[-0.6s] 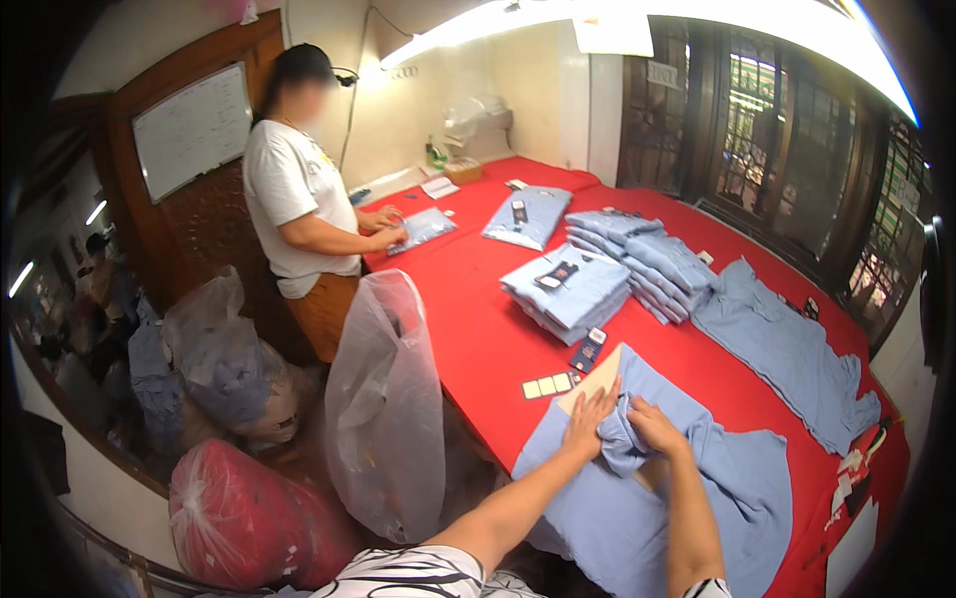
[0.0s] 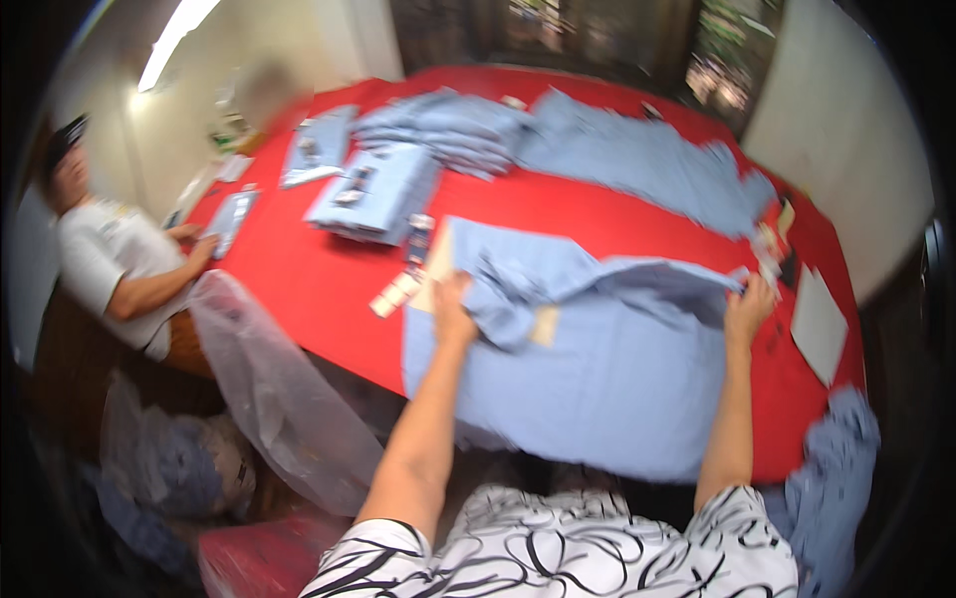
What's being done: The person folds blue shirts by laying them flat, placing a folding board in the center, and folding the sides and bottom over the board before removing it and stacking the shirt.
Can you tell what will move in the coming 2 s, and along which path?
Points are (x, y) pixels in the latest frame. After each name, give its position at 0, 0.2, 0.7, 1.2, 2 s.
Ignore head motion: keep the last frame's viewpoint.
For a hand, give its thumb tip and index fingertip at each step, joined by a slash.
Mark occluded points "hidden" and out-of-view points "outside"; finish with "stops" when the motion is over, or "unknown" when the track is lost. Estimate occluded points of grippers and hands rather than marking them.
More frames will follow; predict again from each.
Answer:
right hand: (739, 291)/(742, 281) (747, 355)/(749, 340) (720, 305)/(741, 298) (569, 283)/(579, 262) (601, 304)/(616, 294)

